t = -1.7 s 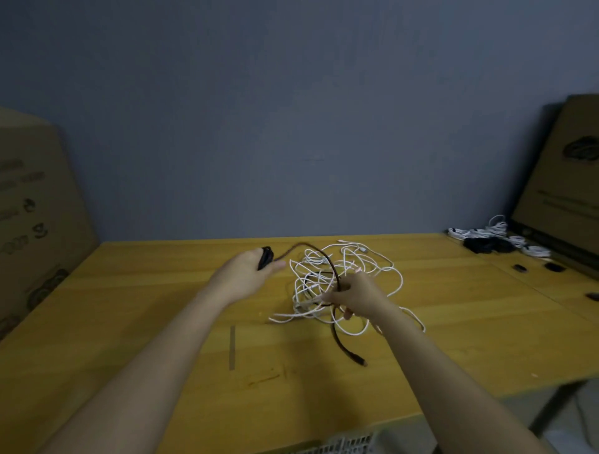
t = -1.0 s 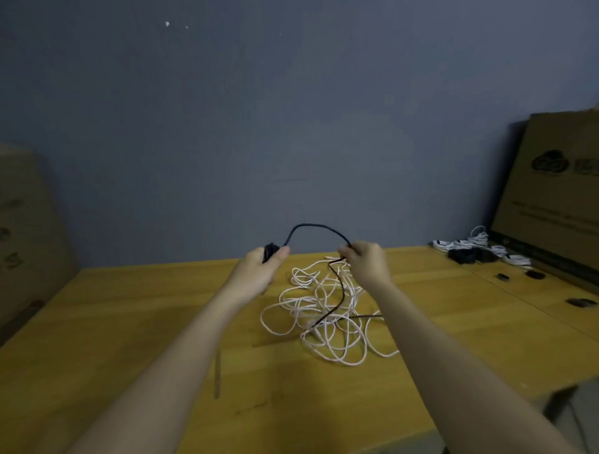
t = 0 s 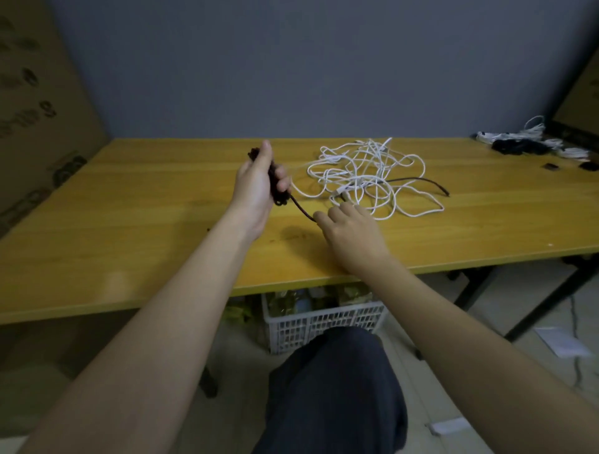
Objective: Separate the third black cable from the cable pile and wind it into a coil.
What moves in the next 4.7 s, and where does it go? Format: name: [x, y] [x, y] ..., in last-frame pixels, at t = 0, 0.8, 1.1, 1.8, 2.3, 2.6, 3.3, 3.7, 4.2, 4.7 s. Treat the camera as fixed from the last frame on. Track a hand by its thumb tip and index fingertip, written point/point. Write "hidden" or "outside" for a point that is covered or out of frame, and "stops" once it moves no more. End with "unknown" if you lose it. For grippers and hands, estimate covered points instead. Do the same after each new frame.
black cable: [279, 190] [268, 141] [262, 108] [220, 116] [245, 117] [217, 117] [243, 128] [246, 120] [222, 108] [245, 109]
left hand: [267, 141]/[272, 161] [283, 139]/[273, 153] [281, 109]/[270, 120] [222, 112]/[222, 133] [236, 93]/[242, 108] [205, 87]/[210, 97] [246, 101]/[251, 126] [259, 112]/[256, 125] [229, 101]/[222, 119] [228, 77]/[238, 110]
right hand: [330, 225]/[323, 221] [287, 159]/[285, 156] [277, 101]/[287, 106] [262, 126]/[255, 129] [257, 133]/[254, 137] [247, 158]/[236, 152] [250, 114]/[253, 115] [263, 107]/[266, 114] [267, 115]/[265, 127] [289, 91]/[285, 89]

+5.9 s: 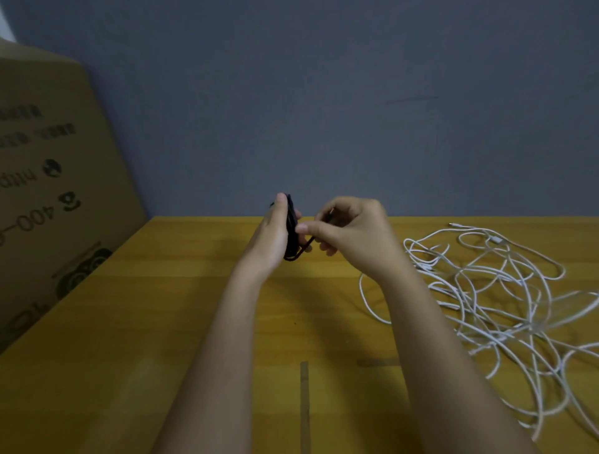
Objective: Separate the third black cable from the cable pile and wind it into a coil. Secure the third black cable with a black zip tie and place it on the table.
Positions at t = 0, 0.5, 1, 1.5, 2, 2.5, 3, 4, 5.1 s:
black cable: [293, 232] [312, 237] [312, 248] [324, 244] [312, 261] hidden [499, 317] outside outside
left hand: [280, 193]/[304, 219] [305, 198]/[328, 234] [281, 182]/[309, 238] [318, 188]/[318, 218] [290, 139]/[289, 193] unknown
right hand: [297, 222]/[314, 229] [312, 198]/[316, 214] [317, 202]/[322, 219] [348, 199]/[342, 217] [328, 193]/[310, 184] unknown

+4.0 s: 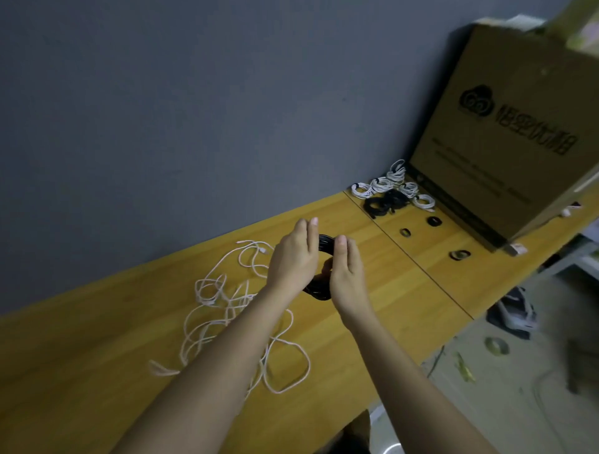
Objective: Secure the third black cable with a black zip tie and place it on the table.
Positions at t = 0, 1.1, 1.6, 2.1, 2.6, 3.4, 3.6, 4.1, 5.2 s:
black cable: [321, 268] [452, 254] [480, 240] [474, 235] [444, 223] [433, 247] [431, 245] [434, 246] [441, 240]
black zip tie: [454, 255] [454, 255] [454, 255] [450, 252] [417, 223] [409, 225] [408, 223] [403, 223] [438, 216]
left hand: [315, 218]/[312, 237] [411, 226]/[412, 230] [439, 237]/[435, 242] [444, 248]/[444, 250] [421, 222]/[425, 220] [404, 224]/[404, 226] [402, 222]/[400, 221] [395, 219]/[393, 219] [433, 214]/[428, 216]
right hand: [339, 237]/[323, 244] [456, 235]/[452, 241] [479, 224]/[475, 231] [470, 221]/[467, 228] [437, 204]/[434, 214] [425, 223]/[418, 235] [423, 221]/[416, 234] [422, 222]/[419, 233] [441, 209]/[425, 222]

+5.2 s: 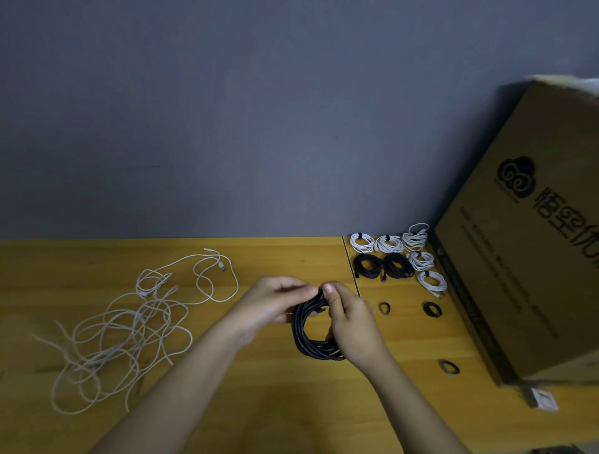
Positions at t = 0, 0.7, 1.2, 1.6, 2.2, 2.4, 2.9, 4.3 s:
black cable: [316, 326] [313, 307] [307, 293] [310, 290] [310, 297] [310, 299] [309, 294] [334, 289]
black zip tie: [319, 293] [311, 281] [311, 266] [313, 262] [313, 266] [313, 269] [310, 266] [332, 272]
left hand: [317, 289]/[321, 289] [310, 283]/[311, 276] [307, 266]/[310, 258] [310, 257]/[320, 255] [312, 264]/[323, 256] [309, 264]/[322, 256] [311, 275]/[320, 258] [335, 273]/[334, 254]
right hand: [326, 285]/[313, 295] [317, 284]/[314, 264] [312, 273]/[312, 276] [326, 269]/[313, 269] [316, 255]/[314, 261] [313, 261]/[312, 264] [308, 267]/[314, 262] [338, 273]/[331, 263]

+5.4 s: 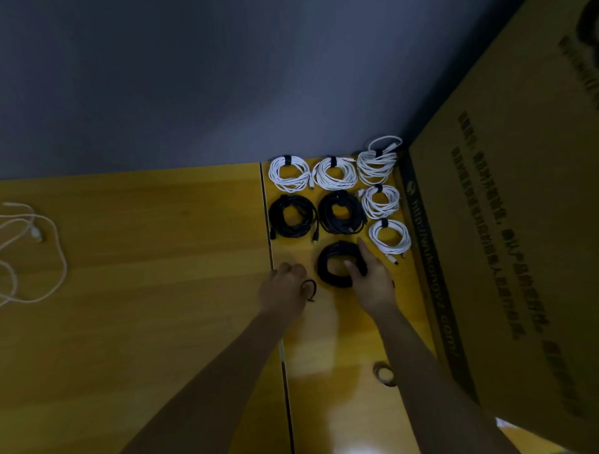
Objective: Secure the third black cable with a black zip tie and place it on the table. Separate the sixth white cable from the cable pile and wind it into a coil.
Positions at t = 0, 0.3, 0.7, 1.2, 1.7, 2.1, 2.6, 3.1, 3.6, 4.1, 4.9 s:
black zip tie: [309, 290] [311, 296] [348, 335] hidden hidden hidden hidden hidden hidden hidden hidden
rolled black tie: [376, 286] [377, 282] [389, 321] [386, 310] stops
left hand: [307, 279]/[301, 274] [306, 287]/[308, 288] [343, 320]/[339, 316] [95, 302]/[96, 301] outside outside outside outside outside outside unknown
right hand: [347, 258]/[363, 234] [377, 289]/[382, 268] [377, 336]/[392, 316] [209, 273]/[209, 260] outside outside outside unknown

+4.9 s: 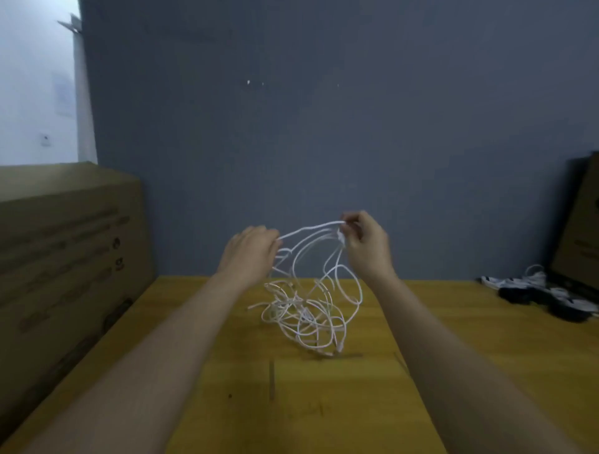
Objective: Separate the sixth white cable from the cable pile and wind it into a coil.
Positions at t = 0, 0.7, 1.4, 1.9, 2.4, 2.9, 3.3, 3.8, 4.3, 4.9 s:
white cable: [309, 300] [285, 341] [289, 316] [283, 311] [310, 270] [300, 306] [317, 316] [295, 316] [285, 300] [292, 299]
tangled white cable: [314, 307] [293, 327] [288, 301] [303, 321] stops
left hand: [280, 235]/[273, 242] [248, 323]/[250, 321] [245, 321]/[240, 322] [279, 284]/[279, 277] [318, 204]/[325, 202] [292, 220]/[295, 225] [310, 297]/[320, 302] [284, 290]/[290, 307] [281, 266]/[286, 275] [290, 277]/[287, 289]
right hand: [343, 225]/[342, 225] [290, 354]/[299, 339] [307, 331]/[308, 319] [272, 294]/[274, 281] [302, 267]/[297, 275] [307, 340]/[314, 338] [338, 267]/[351, 271] [297, 322]/[293, 334] [286, 302]/[290, 304] [302, 274]/[304, 273]

